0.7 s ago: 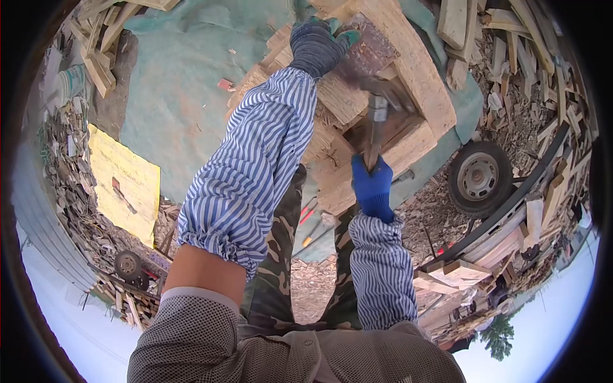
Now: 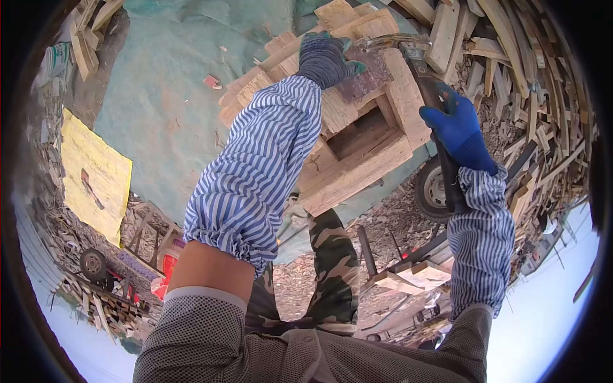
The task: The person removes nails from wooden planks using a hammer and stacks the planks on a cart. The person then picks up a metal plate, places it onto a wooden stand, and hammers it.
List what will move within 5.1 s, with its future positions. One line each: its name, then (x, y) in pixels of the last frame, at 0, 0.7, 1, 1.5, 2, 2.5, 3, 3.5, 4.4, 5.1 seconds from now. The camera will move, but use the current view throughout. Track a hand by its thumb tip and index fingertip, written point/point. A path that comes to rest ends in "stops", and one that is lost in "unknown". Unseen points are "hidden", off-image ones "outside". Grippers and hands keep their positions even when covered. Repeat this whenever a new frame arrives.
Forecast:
claw hammer with dark handle: (434, 107) (428, 92) (415, 108) (396, 109) (429, 164) (434, 68) (430, 90) (417, 112) (390, 97) (348, 128)
left hand: (362, 67)/(343, 43) (361, 76)/(342, 48) (363, 81)/(347, 42) (362, 82)/(346, 42) (362, 82)/(347, 38) (361, 81)/(343, 40) (362, 81)/(344, 41) (363, 82)/(345, 40) (360, 85)/(349, 34) (321, 88)/(324, 57)
right hand: (426, 110)/(430, 92) (423, 98)/(424, 82) (408, 121)/(420, 98) (389, 121)/(401, 107) (426, 173)/(437, 172) (448, 61)/(445, 53) (440, 97)/(448, 91) (388, 117)/(385, 121) (373, 103)/(376, 114) (329, 130)/(332, 139)

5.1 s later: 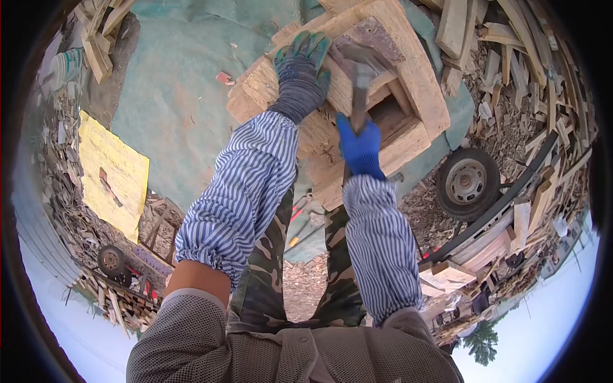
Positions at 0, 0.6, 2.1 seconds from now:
claw hammer with dark handle: (358, 113) (407, 121) (424, 110)
left hand: (327, 72)/(327, 40) (356, 68)/(352, 27) (359, 71)/(364, 30)
right hand: (337, 116)/(342, 126) (381, 126)/(383, 139) (402, 120)/(406, 131)

